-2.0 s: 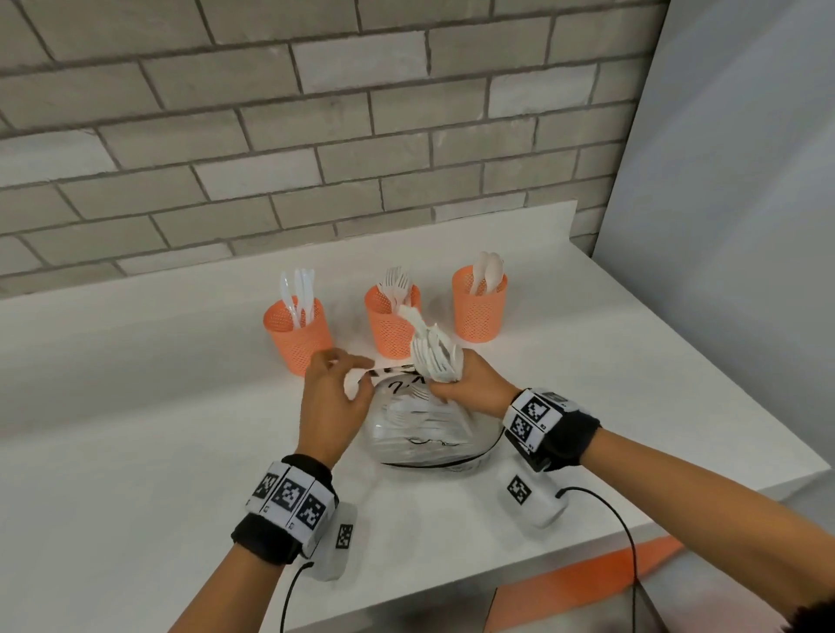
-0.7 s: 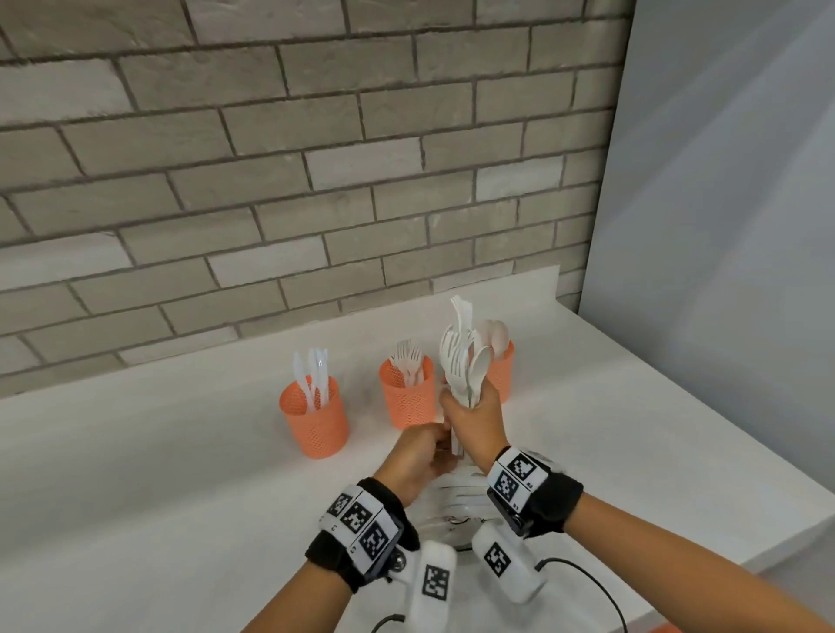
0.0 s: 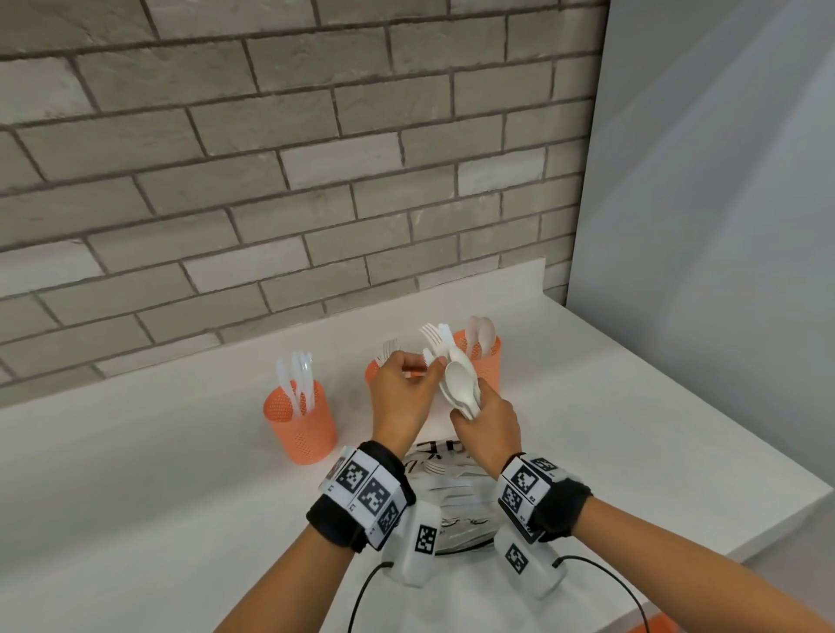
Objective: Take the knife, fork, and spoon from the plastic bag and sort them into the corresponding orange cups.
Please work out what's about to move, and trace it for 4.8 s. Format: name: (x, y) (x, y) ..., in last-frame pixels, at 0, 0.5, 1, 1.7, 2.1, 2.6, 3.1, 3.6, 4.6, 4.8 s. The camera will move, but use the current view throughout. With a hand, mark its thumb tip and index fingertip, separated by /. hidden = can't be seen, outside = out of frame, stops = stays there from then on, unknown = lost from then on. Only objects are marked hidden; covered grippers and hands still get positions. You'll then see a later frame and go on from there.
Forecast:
bunch of white plastic cutlery: (457, 381) (460, 389) (473, 409) (483, 418) (476, 411) (500, 400) (509, 392) (502, 397) (470, 396) (466, 398)
few white plastic knives: hidden (417, 353) (338, 330) hidden hidden (448, 378) (440, 364) (454, 381) (271, 355) (288, 376)
left hand: (442, 353)/(433, 363) (436, 349)/(440, 364) (336, 292)/(362, 308) (494, 383)/(484, 395) (489, 380)/(468, 368) (469, 344)/(471, 358) (458, 343)/(463, 354) (463, 367)/(471, 379) (276, 335)/(283, 358) (287, 346)/(289, 363)
right hand: (455, 410)/(456, 386) (458, 418)/(456, 393) (448, 431)/(443, 422) (467, 432)/(476, 447) (459, 432)/(460, 439) (477, 412)/(490, 418) (486, 395)/(483, 408) (477, 406)/(474, 421) (445, 421)/(451, 412) (442, 422)/(450, 415)

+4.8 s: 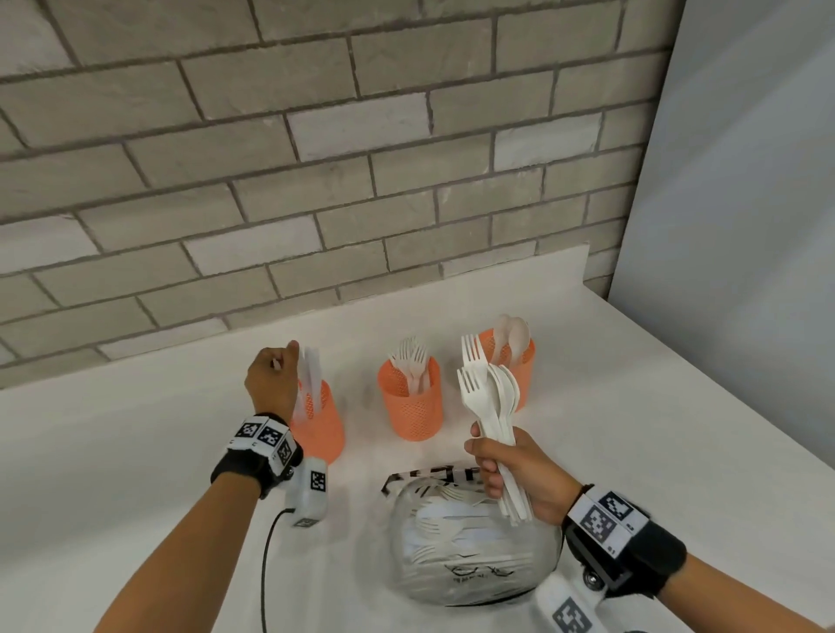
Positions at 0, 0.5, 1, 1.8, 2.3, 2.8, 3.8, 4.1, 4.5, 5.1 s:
bunch of white plastic cutlery: (493, 420) (501, 421) (526, 420) (541, 410) (536, 420) (543, 437) (537, 423) (545, 416) (550, 407) (530, 389)
few white plastic forks: hidden hidden (478, 385) (466, 353) (469, 401) (460, 393) (450, 410) (412, 365) (380, 332) (432, 367)
left hand: (291, 342)/(294, 361) (408, 372)/(419, 373) (483, 373)/(479, 384) (473, 350)/(475, 354) (477, 370)/(482, 381) (491, 378)/(484, 398) (442, 381)/(464, 381) (415, 324)/(426, 354) (388, 319)/(398, 332) (442, 302)/(426, 301)
right hand: (463, 447)/(472, 439) (468, 441)/(485, 447) (487, 446)/(499, 445) (508, 394)/(516, 411) (507, 402)/(492, 412) (530, 398)/(503, 430) (516, 419)/(508, 424) (521, 420)/(528, 430) (536, 431)/(529, 428) (520, 410)/(513, 405)

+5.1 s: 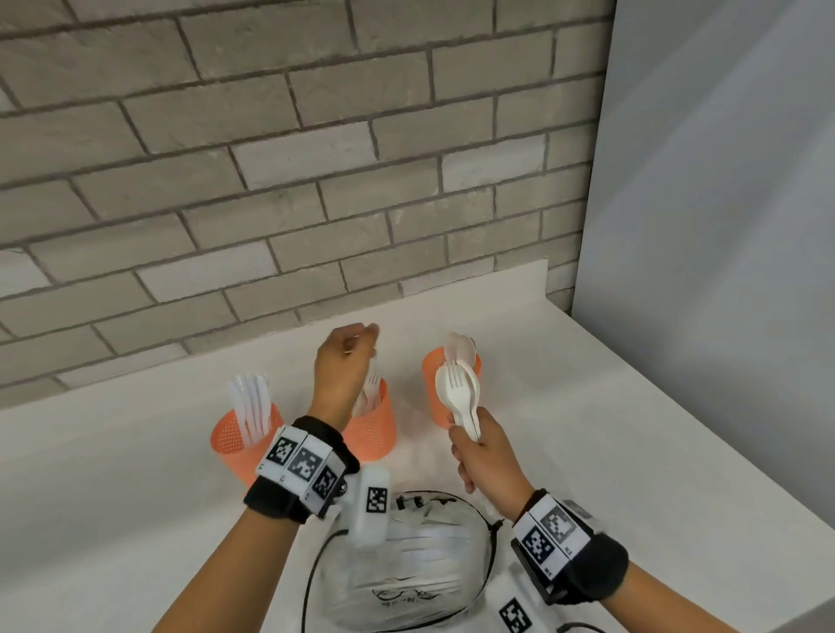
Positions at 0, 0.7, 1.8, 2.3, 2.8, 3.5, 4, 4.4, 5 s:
bunch of white plastic cutlery: (463, 407) (452, 445) (464, 433) (461, 436) (465, 438) (464, 448) (466, 447) (456, 452) (478, 408)
small bunch of white plastic forks: hidden hidden (382, 413) (424, 421) (382, 417) (394, 403) (386, 411) (358, 387) (301, 340)
left hand: (373, 325)/(363, 324) (461, 389)/(464, 400) (371, 390)/(385, 390) (448, 408)/(449, 407) (383, 396)/(395, 400) (435, 394)/(430, 397) (425, 383)/(414, 408) (358, 362)/(365, 365) (314, 318)/(324, 334)
right hand: (453, 429)/(448, 424) (421, 453)/(416, 459) (460, 427)/(445, 450) (452, 431)/(438, 449) (450, 442)/(436, 437) (441, 456)/(435, 457) (444, 448)/(429, 461) (435, 458)/(426, 474) (481, 404)/(456, 417)

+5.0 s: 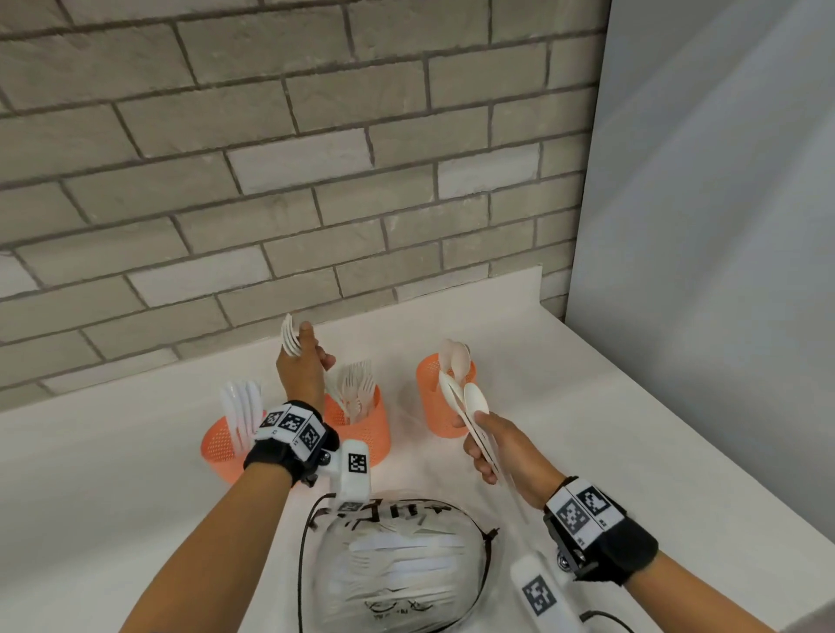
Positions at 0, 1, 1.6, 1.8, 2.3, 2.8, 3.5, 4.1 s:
clear plastic bag with black print: (401, 568) (401, 568) (401, 568) (401, 568) (401, 568) (405, 568) (390, 574) (385, 553)
bunch of white plastic cutlery: (472, 415) (474, 404) (477, 382) (468, 339) (439, 337) (445, 350) (453, 369) (453, 369)
small bunch of white plastic forks: (295, 346) (368, 382) (361, 396) (358, 403) stops
left hand: (308, 323)/(318, 340) (354, 373)/(360, 359) (363, 353)/(351, 342) (358, 387)/(369, 378) (335, 560)/(350, 546) (339, 564)/(340, 530) (313, 563)/(339, 524) (313, 551)/(329, 488)
right hand: (476, 412)/(451, 424) (452, 401)/(461, 414) (448, 387)/(460, 398) (443, 329)/(455, 351) (414, 330)/(422, 343) (427, 349)/(418, 340) (387, 591)/(407, 597) (407, 561)/(377, 491)

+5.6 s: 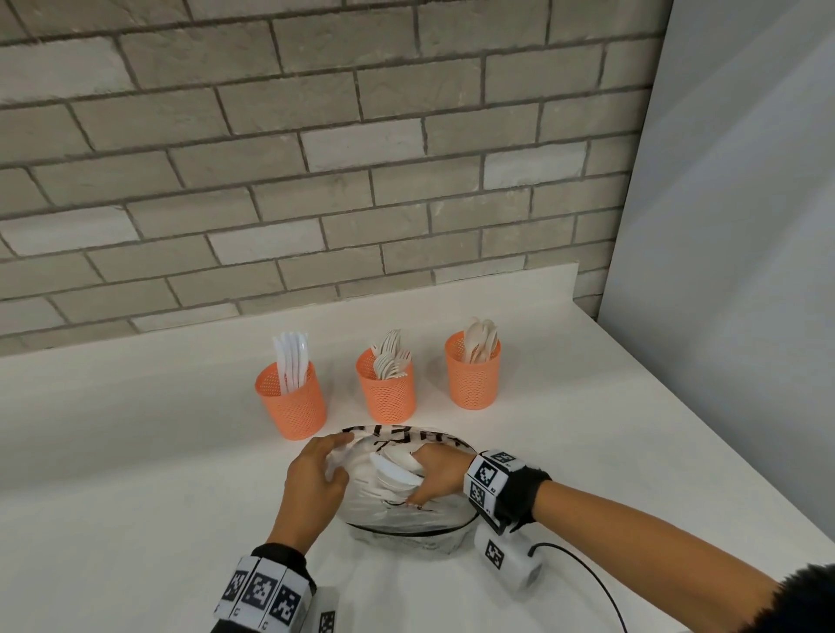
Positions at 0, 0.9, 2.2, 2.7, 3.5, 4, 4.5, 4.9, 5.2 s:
clear plastic bag with black print: (407, 493) (408, 491) (427, 488) stops
bunch of white plastic cutlery: (394, 471) (398, 460) (482, 359) (462, 359) (485, 368) (482, 382) (487, 371) (480, 372) (472, 379)
few white plastic knives: hidden hidden hidden hidden hidden (421, 349) (440, 356) (447, 368) (407, 352)
left hand: (336, 472)/(350, 436) (338, 474)/(341, 449) (451, 378)/(465, 372) (450, 396)/(472, 391) (447, 359)/(454, 358) (410, 330)/(418, 334) (480, 357)/(466, 379) (477, 372)/(479, 381) (400, 335)/(400, 336)
right hand: (405, 499)/(406, 476) (410, 491)/(407, 473) (445, 359)/(451, 348) (427, 368)/(445, 356) (453, 381)/(459, 376) (448, 405)/(461, 402) (497, 399)/(501, 374) (498, 401)/(498, 372) (483, 414)/(486, 396)

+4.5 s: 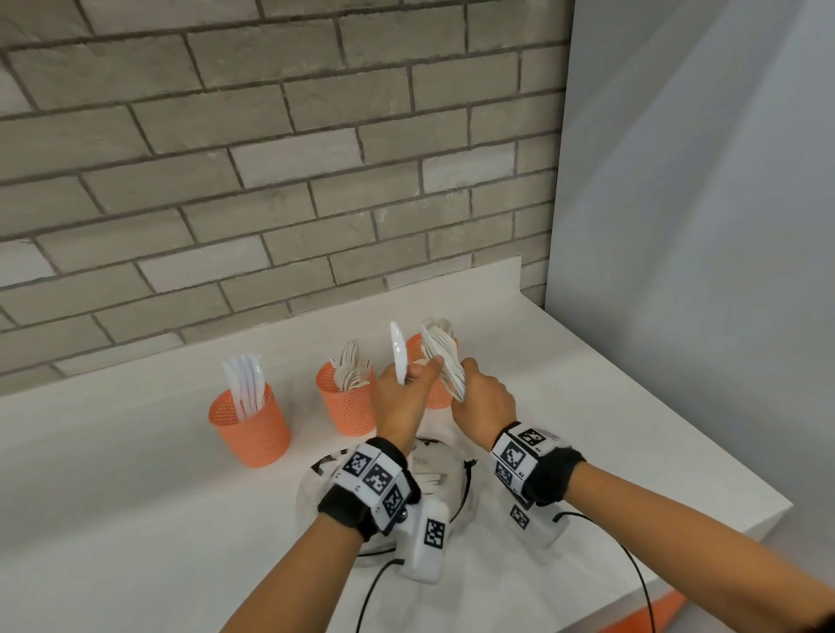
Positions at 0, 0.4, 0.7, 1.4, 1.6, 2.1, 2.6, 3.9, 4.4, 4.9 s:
bunch of white plastic cutlery: (446, 368) (440, 370) (434, 378) (420, 387) (422, 379) (419, 386) (429, 398) (428, 423) (452, 401) (453, 402)
few white plastic knives: (399, 359) (407, 370) (365, 360) (176, 331) (197, 349) (245, 384) stops
left hand: (438, 355)/(427, 379) (437, 370)/(440, 379) (357, 343)/(357, 344) (187, 304)/(204, 334) (208, 332)/(228, 355) (231, 345)/(222, 339) (422, 384)/(416, 400) (439, 385)/(438, 389) (423, 362)/(435, 378) (439, 373)/(439, 371)
right hand: (460, 394)/(461, 369) (461, 396)/(457, 368) (448, 410)/(449, 392) (401, 393)/(402, 393) (403, 382)/(403, 381) (406, 368)/(397, 393) (405, 401)/(406, 407) (401, 433)/(415, 446) (453, 376)/(434, 407) (444, 389)/(431, 410)

